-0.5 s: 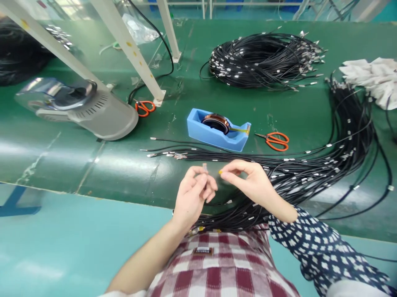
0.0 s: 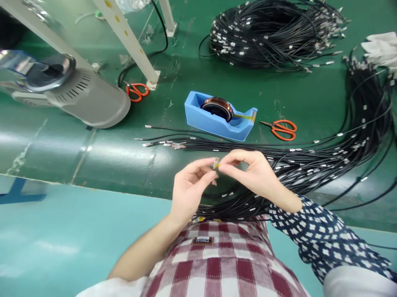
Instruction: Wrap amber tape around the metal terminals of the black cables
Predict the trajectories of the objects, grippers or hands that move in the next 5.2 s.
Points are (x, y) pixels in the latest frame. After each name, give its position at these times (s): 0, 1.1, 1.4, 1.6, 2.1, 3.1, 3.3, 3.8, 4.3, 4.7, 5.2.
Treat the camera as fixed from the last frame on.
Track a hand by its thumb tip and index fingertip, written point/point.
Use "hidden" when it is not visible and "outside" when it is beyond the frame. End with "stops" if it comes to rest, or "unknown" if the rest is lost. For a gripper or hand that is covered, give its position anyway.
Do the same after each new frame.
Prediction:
left hand: (216, 173)/(215, 161) (215, 163)/(213, 164) (216, 168)/(212, 166) (215, 168)/(213, 170) (214, 167)/(217, 172) (217, 168)/(215, 172) (216, 168)/(215, 172) (215, 167)/(213, 169) (214, 166)/(212, 167) (213, 166)/(212, 169) (222, 175)/(215, 176)
right hand: (220, 167)/(219, 170) (215, 167)/(217, 174) (217, 165)/(219, 171) (218, 165)/(216, 170) (216, 165)/(216, 171) (214, 163)/(218, 167) (214, 163)/(216, 166) (214, 164)/(215, 164) (214, 162)/(217, 168) (218, 159)/(212, 159) (219, 161)/(222, 165)

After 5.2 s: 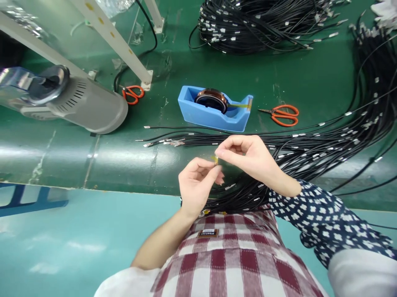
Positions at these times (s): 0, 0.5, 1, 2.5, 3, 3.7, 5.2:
black cable with metal terminal: (216, 163) (218, 165) (217, 167) (216, 180) (216, 184) (215, 177) (214, 163)
piece of amber tape: (216, 159) (218, 162) (217, 164) (221, 167) (219, 165) (217, 163) (213, 160)
right hand: (215, 153)/(219, 157) (217, 155)/(221, 160) (215, 157)/(223, 162) (217, 161)/(221, 166) (215, 165)/(224, 170) (216, 154)/(218, 159) (213, 159)/(221, 164)

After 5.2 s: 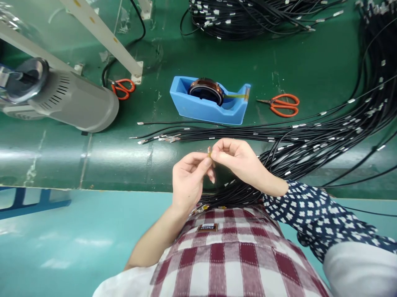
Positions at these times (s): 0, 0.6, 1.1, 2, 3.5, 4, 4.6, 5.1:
black cable with metal terminal: (210, 158) (211, 158) (211, 158) (211, 176) (200, 167) (205, 152) (209, 159) (192, 163)
left hand: (213, 159)/(210, 158) (213, 157)/(209, 148) (212, 159)/(208, 150) (216, 159)/(215, 169) (172, 143)/(174, 147) (159, 141)/(161, 148) (143, 153)/(155, 152) (144, 163)/(148, 166)
right hand: (209, 154)/(217, 159) (210, 154)/(216, 158) (211, 157)/(218, 160) (206, 152)/(216, 160) (227, 151)/(222, 152) (265, 147)/(262, 146) (256, 151)/(259, 152) (232, 155)/(230, 156)

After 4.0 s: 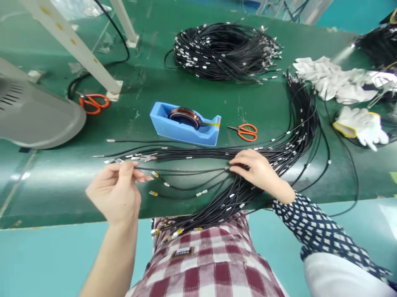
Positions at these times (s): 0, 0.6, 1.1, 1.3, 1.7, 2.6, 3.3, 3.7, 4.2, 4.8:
black cable with metal terminal: (180, 172) (184, 178) (167, 183) (144, 188) (122, 200) (126, 198) (125, 198) (124, 194) (130, 191) (132, 190)
left hand: (132, 162)/(134, 169) (112, 176)/(126, 173) (111, 186)/(115, 189) (110, 192)/(116, 195) (111, 199)/(118, 207) (113, 194)/(118, 208) (117, 194)/(119, 209) (113, 185)/(125, 185) (128, 185)/(139, 172) (129, 185)/(139, 175)
right hand: (232, 166)/(231, 164) (226, 169)/(228, 169) (205, 174)/(204, 174) (164, 184)/(157, 180) (120, 200)/(124, 189) (128, 196)/(134, 204) (124, 196)/(135, 207) (126, 194)/(138, 206) stops

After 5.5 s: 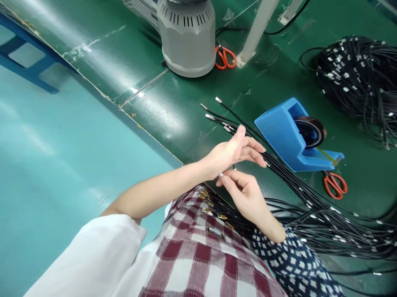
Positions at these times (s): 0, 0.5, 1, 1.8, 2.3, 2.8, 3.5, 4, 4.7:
black cable with metal terminal: (221, 175) (221, 176) (221, 176) (228, 231) (230, 240) (230, 241) (253, 189) (263, 182) (257, 197)
left hand: (249, 120)/(267, 152) (250, 128)/(260, 152) (253, 132)/(259, 155) (223, 232)/(220, 243) (225, 242)/(219, 252) (225, 244)/(221, 253) (255, 180)/(243, 191) (268, 181)/(265, 180) (262, 195)/(261, 200)
right hand: (222, 177)/(218, 187) (222, 177)/(218, 187) (220, 177)/(217, 188) (232, 234)/(236, 249) (233, 241)/(242, 260) (233, 243)/(239, 262) (259, 194)/(245, 205) (267, 186)/(252, 196) (253, 205)/(243, 215)

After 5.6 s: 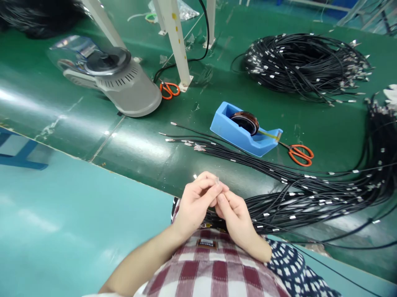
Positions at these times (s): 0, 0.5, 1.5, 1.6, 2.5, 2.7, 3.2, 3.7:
left hand: (221, 185)/(227, 190) (220, 191)/(224, 201) (223, 187)/(229, 193) (223, 188)/(228, 195) (224, 189)/(222, 207) (222, 184)/(223, 196) (220, 183)/(226, 184) (220, 187)/(224, 193)
right hand: (218, 195)/(217, 210) (217, 205)/(215, 218) (223, 194)/(219, 210) (221, 196)/(219, 212) (221, 202)/(219, 218) (221, 194)/(217, 210) (223, 189)/(222, 207) (219, 195)/(216, 211)

